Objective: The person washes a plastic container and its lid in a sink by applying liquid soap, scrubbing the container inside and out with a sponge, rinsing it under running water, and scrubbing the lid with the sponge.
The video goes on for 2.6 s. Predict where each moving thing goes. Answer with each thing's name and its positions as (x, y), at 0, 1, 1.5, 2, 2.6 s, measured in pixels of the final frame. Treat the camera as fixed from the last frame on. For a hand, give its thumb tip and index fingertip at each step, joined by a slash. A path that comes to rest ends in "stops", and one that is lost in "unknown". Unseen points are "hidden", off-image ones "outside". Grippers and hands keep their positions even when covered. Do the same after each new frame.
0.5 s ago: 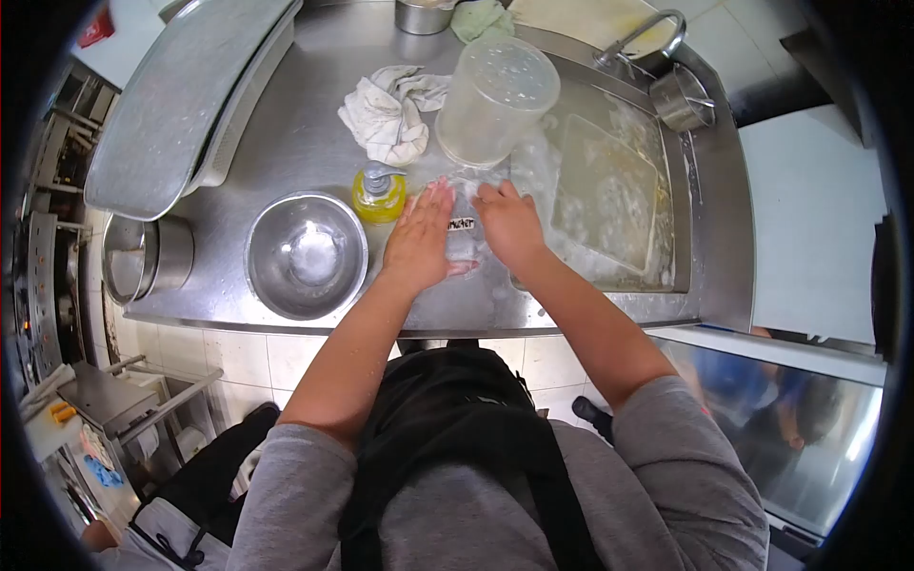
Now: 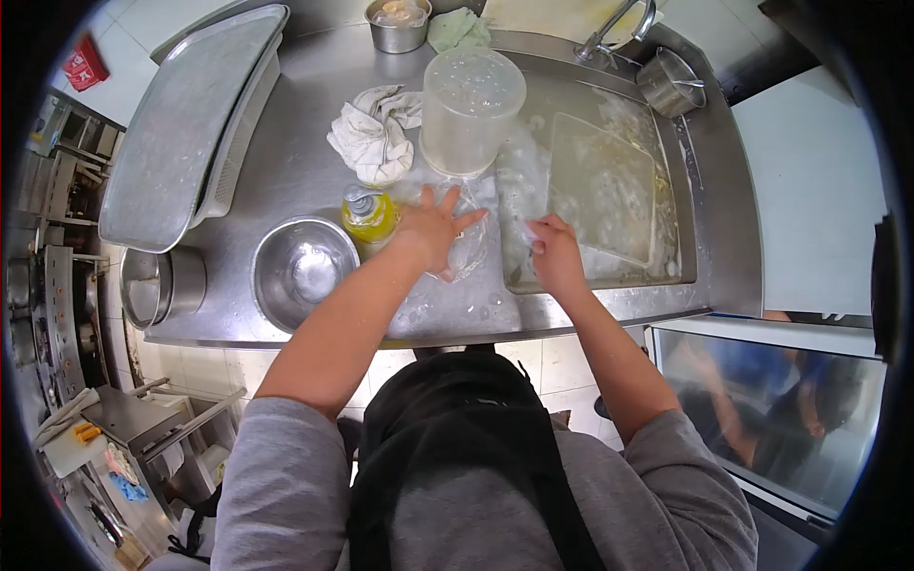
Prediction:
small soapy gray sponge: (534, 234) (475, 202) (485, 241) (471, 224) (495, 235)
left hand: (445, 279)/(482, 213) (474, 257)/(446, 190) (468, 258)/(439, 188) (465, 273)/(439, 190) unknown
right hand: (537, 247)/(523, 227) (481, 224)/(470, 212) (485, 253)/(482, 245) (474, 241)/(472, 234) (496, 249)/(487, 240)

